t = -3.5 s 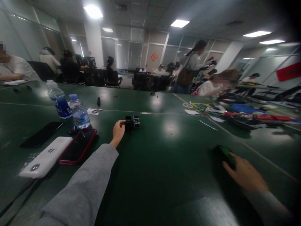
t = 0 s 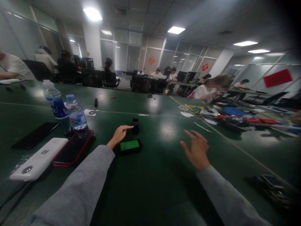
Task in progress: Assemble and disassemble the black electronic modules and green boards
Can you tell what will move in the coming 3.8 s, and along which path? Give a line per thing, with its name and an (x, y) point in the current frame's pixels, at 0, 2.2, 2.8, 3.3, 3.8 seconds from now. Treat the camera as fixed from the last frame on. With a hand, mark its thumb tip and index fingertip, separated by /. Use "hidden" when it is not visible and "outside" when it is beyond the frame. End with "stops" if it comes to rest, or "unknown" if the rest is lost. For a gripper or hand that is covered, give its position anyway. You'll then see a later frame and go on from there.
long black electronic module: hidden hidden hidden (197, 142) (140, 128)

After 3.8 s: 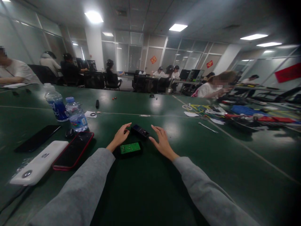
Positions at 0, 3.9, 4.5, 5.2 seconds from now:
black module with green circuit board: (131, 149) (151, 132) (145, 132) (143, 131)
right hand: (149, 138)/(151, 126) (155, 139)/(157, 128) (146, 140)/(149, 129) (144, 141)/(145, 129)

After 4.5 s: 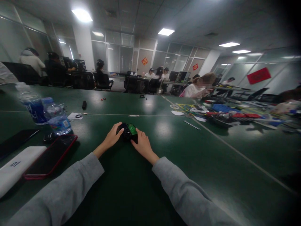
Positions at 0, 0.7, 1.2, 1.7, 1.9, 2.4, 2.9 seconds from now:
left hand: (123, 129)/(122, 123) (126, 138)/(123, 124) stops
right hand: (133, 140)/(136, 128) (131, 141)/(131, 129) stops

